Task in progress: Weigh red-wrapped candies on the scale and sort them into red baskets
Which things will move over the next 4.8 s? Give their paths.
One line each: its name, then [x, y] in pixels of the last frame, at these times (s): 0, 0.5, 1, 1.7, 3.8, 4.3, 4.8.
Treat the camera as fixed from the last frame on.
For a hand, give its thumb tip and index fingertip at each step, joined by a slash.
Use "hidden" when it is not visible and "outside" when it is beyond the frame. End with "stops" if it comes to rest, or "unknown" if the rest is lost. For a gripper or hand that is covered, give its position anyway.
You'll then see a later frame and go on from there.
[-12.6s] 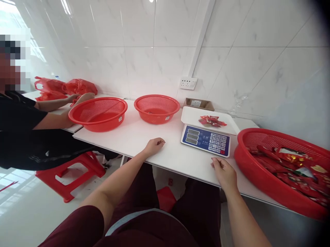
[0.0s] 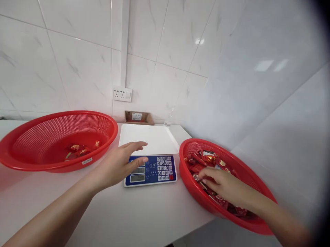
small red and white candy packet: hidden hidden [193, 139] [133, 140] stops
large red packet with white label: hidden hidden hidden hidden hidden [234, 193] [181, 144]
dark red candy packet: hidden hidden hidden hidden hidden [231, 175] [190, 133]
left hand: [146, 155]/[147, 143] [141, 155]/[143, 148] [137, 154]/[141, 147] [130, 149]/[134, 141] [137, 160]/[141, 150] [138, 162]/[141, 152] [129, 153]/[131, 148]

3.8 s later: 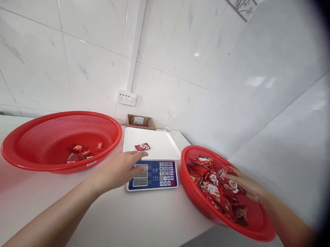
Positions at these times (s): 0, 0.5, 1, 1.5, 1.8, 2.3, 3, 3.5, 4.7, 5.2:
large red packet with white label: hidden [232, 201] [184, 151] [156, 155] [165, 149] [160, 148] stops
dark red candy packet: hidden [229, 183] [193, 141] [153, 143] [146, 144] [163, 137] [144, 151] stops
red candy packet with white logo: hidden hidden hidden hidden hidden hidden hidden hidden [212, 159] [174, 146]
red packet with black and white lettering: hidden hidden hidden hidden hidden hidden hidden hidden [218, 167] [183, 155]
left hand: [146, 164]/[147, 155] [146, 167]/[148, 157] [138, 158]/[138, 152] [134, 153]/[135, 147] [135, 155]/[136, 147] [136, 157]/[137, 149] [136, 159]/[137, 150] [138, 154]/[139, 149] stops
right hand: [220, 175]/[219, 169] [224, 186]/[218, 177] [180, 141]/[183, 134] [150, 147]/[149, 136] [143, 149]/[140, 139] [156, 137]/[159, 133] [151, 152]/[151, 141] [205, 169]/[204, 169] [213, 155]/[213, 161] [178, 141]/[178, 149]

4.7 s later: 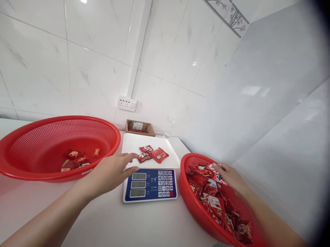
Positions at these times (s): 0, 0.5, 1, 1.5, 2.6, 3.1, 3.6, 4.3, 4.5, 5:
dark red candy packet: [144, 157] [144, 157] [144, 157] [144, 157] [136, 152] [216, 162] hidden hidden hidden hidden
red candy packet with white logo: [212, 168] [174, 154] [160, 152] [143, 164] stops
red packet with black and white lettering: [219, 177] [183, 164] [167, 163] [159, 161] hidden [151, 155] stops
small red candy packet: hidden hidden hidden hidden hidden hidden hidden [226, 185] [223, 181] [182, 157]
right hand: [213, 164]/[213, 170] [177, 149]/[178, 157] [156, 155]/[162, 157] [148, 152]/[148, 150] [143, 154]/[132, 149] [211, 163]/[208, 155] [227, 224]/[217, 209] [221, 179]/[225, 182] [220, 177]/[221, 176] [180, 158]/[180, 153]

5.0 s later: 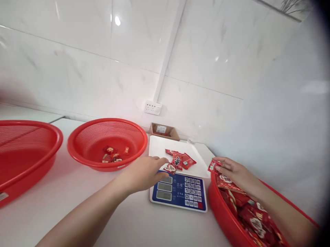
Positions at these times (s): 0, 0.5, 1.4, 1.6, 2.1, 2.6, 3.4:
small red candy packet: [213, 166] [173, 155] [170, 154] [172, 152] stops
right hand: [213, 166]/[211, 161] [174, 153]/[172, 152] [174, 163]/[169, 160] [186, 155]/[181, 150] [254, 181]/[245, 172] unknown

